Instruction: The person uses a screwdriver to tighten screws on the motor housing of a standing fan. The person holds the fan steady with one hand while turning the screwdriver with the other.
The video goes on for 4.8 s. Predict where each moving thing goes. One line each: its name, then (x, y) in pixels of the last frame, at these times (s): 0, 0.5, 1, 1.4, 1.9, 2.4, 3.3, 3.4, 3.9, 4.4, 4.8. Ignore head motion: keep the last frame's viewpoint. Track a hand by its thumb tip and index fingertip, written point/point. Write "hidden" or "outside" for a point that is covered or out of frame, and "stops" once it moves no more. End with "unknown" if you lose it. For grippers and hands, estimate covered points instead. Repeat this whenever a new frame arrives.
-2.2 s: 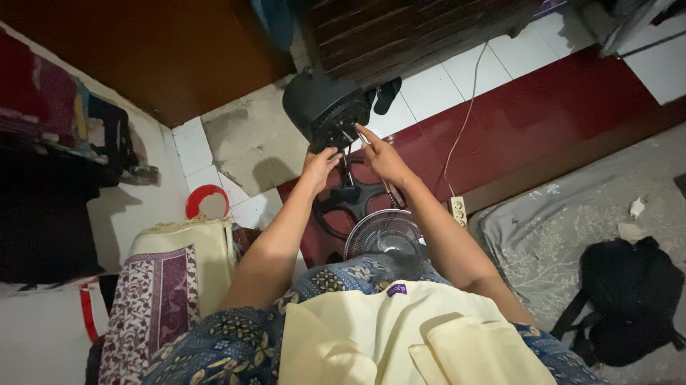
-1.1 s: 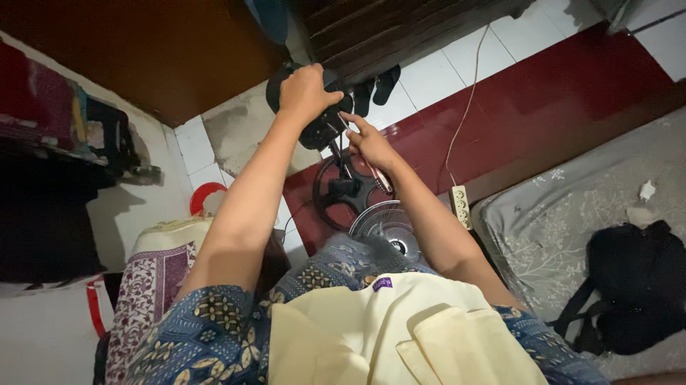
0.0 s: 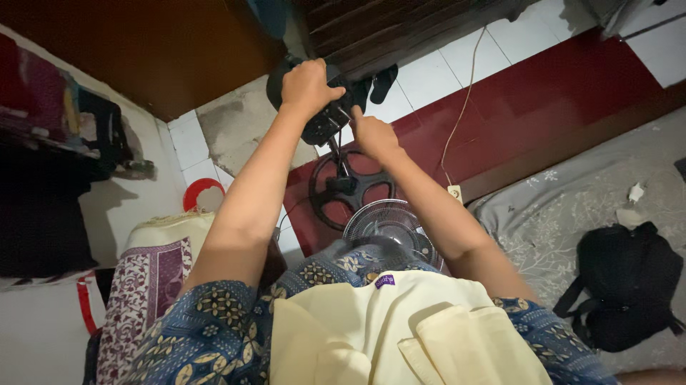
screwdriver with stars-and-stripes handle: (371, 139) (383, 136) (373, 143) (377, 131) (378, 136) (373, 134) (369, 128) (370, 129) (365, 126) (364, 127) (368, 124)
left hand: (342, 93)/(320, 77) (339, 90)/(319, 72) (342, 90)/(321, 72) (343, 89)/(324, 67) (358, 125)/(358, 137) (385, 147)/(394, 155) (366, 143)/(377, 143) (360, 129)/(366, 133) (363, 120)/(367, 123) (358, 117)/(365, 117) (362, 117)/(370, 118)
right hand: (352, 125)/(358, 118) (352, 120)/(354, 118) (352, 115)/(345, 125) (351, 120)/(361, 122) (352, 109)/(349, 124) (350, 104)/(356, 117) (387, 132)/(383, 142) (390, 131)/(379, 143) (374, 147)/(381, 131) (371, 148)/(384, 134) (381, 141)/(396, 129)

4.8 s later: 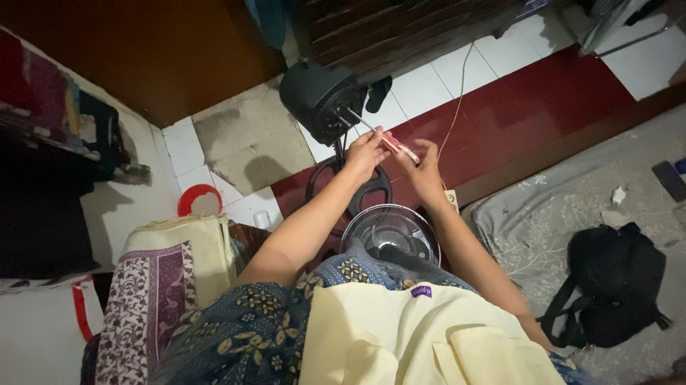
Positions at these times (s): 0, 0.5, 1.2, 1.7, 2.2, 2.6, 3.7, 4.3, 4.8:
right hand: (401, 155)/(415, 143) (393, 164)/(413, 148) (405, 148)/(403, 150) (409, 147)/(401, 152) (398, 158)/(418, 144) (401, 156)/(406, 152) (410, 152)/(416, 146) (414, 142)/(408, 152) (413, 143)/(407, 154)

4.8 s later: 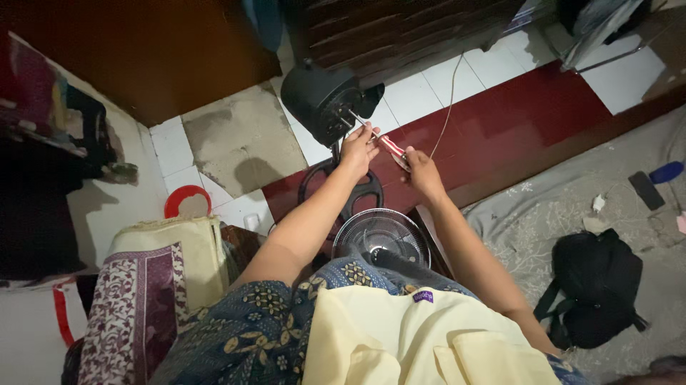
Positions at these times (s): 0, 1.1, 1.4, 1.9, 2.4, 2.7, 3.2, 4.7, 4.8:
screwdriver with stars-and-stripes handle: (383, 139) (376, 134) (375, 139) (375, 142) (374, 146) (376, 141) (371, 144) (366, 148) (367, 147)
left hand: (368, 127)/(372, 125) (333, 88)/(319, 75) (334, 91)/(322, 77) (336, 96)/(322, 76) (335, 95)/(321, 74) (334, 96)/(320, 77) (331, 95)/(317, 77) (326, 102)/(308, 82) (323, 103)/(305, 86)
right hand: (407, 148)/(400, 159) (389, 156)/(393, 135) (394, 143)/(388, 149) (386, 162)/(392, 147) (389, 151)/(388, 163) (390, 164)/(393, 144) (393, 145)/(386, 155) (389, 151)/(379, 157) (384, 153)/(387, 161)

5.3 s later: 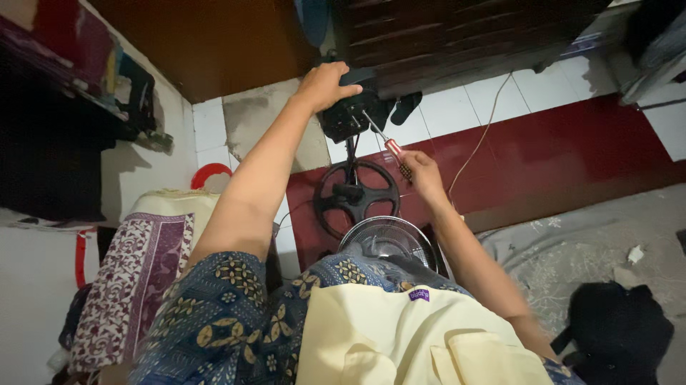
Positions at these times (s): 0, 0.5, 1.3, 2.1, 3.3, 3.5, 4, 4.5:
screwdriver with stars-and-stripes handle: (390, 144) (375, 132) (368, 129) (364, 124) (372, 134) (373, 137) stops
left hand: (360, 91)/(346, 71) (326, 121)/(297, 97) (310, 112)/(303, 117) (310, 106)/(301, 112) (318, 119)/(294, 106) (320, 85)/(294, 63) (338, 82)/(338, 63) (332, 83)/(334, 63)
right hand: (403, 155)/(399, 156) (380, 145)/(387, 142) (374, 142)/(378, 141) (376, 129)/(373, 137) (374, 146)/(379, 151) (377, 150)/(387, 147) (379, 142)/(384, 146) (374, 154)/(386, 152)

